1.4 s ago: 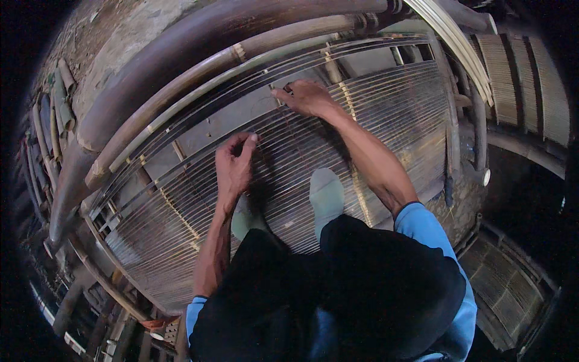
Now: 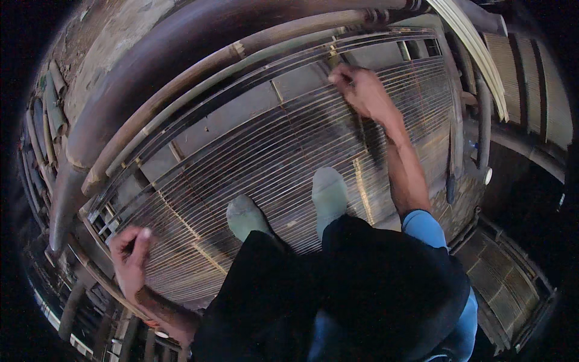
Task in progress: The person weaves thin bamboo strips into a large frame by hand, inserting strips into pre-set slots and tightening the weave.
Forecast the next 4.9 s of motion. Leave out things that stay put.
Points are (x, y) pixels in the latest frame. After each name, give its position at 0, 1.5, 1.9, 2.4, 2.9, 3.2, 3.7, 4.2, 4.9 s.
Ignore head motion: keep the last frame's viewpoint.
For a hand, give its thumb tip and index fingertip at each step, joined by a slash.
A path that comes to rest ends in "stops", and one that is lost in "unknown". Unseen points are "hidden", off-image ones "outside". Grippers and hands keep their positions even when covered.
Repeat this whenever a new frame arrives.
thin red binding string: (217, 163) (278, 127) (234, 180) (275, 120) (279, 119) (278, 113) (248, 150) (230, 187) (244, 185)
left hand: (148, 233)/(145, 235) (242, 149)/(244, 146) (183, 250)/(179, 251) (262, 120)/(255, 116) (253, 115)/(256, 112) (243, 124)/(248, 109) (231, 182)/(231, 181) (203, 284)/(210, 291) (174, 277)/(193, 292)
right hand: (332, 80)/(336, 79) (325, 113)/(323, 107) (304, 110)/(305, 101) (288, 111)/(282, 84) (290, 92)/(295, 83) (278, 85)/(283, 89) (272, 89)/(275, 87) (275, 92)/(280, 88) (260, 158)/(265, 138)

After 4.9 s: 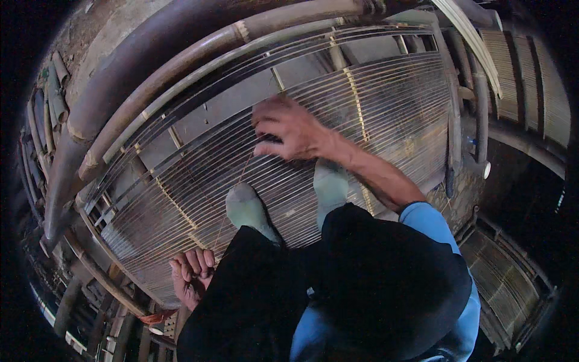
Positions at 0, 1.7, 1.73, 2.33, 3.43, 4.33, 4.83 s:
thin red binding string: (244, 170) (284, 130) stops
thin red binding string: hidden (228, 208) (228, 208) (228, 208) (224, 184) (167, 191) (169, 213)
left hand: (168, 260)/(187, 278) (181, 180)/(176, 177) (181, 180)/(176, 177) (182, 186)/(177, 177) (193, 137)/(192, 134) (135, 233)/(149, 248) (135, 244)/(153, 259)
right hand: (261, 141)/(266, 123) (195, 151)/(187, 146) (192, 156)/(183, 152) (200, 158)/(187, 157) (195, 131)/(198, 125) (181, 132)/(189, 129) (175, 208)/(177, 189)

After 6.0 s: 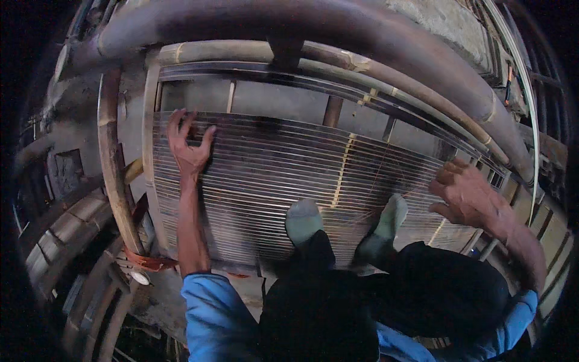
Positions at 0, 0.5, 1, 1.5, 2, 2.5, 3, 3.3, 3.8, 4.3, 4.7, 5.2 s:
thin red binding string: hidden hidden (215, 132) (211, 133) (181, 109) (242, 107) (230, 104) (218, 102) (187, 156) (220, 131) (192, 140) hidden
left hand: (204, 127)/(193, 116) (200, 130)/(197, 129) (208, 135)/(208, 129) (189, 145)/(188, 153) (124, 116)/(132, 103) (232, 103)/(229, 98) (224, 114)/(227, 85) (204, 120)/(192, 104) (150, 157)/(147, 148) (196, 152)/(209, 160) (142, 150)/(153, 159) (134, 173)/(132, 178)
right hand: (431, 206)/(432, 187) (278, 136)/(279, 121) (268, 121)/(277, 119) (267, 118)/(278, 116) (250, 106)/(252, 94) (238, 106)/(241, 102) (235, 109)/(233, 101) (243, 108)/(247, 99) (247, 115)/(254, 111) (250, 115)/(259, 110) (311, 110)/(307, 95) (342, 132)/(335, 120)

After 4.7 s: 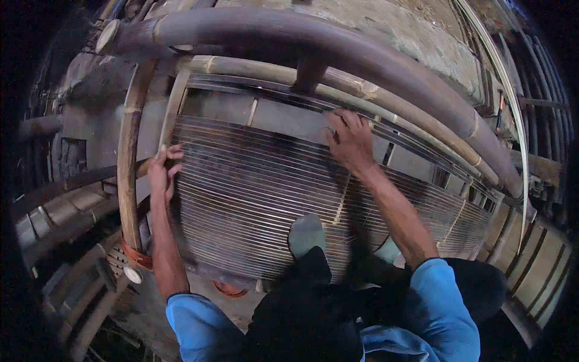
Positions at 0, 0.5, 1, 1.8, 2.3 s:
orange twine bundle: (136, 256) (136, 256) (137, 262) (158, 261) (166, 263)
left hand: (163, 144)/(172, 155) (151, 165)/(146, 170) (154, 264)/(149, 275) (184, 260)/(188, 255) (194, 256)/(202, 242)
right hand: (327, 131)/(326, 117) (352, 154)/(348, 143) (343, 177)/(338, 166) (222, 257)/(213, 241) (210, 244)/(212, 239)

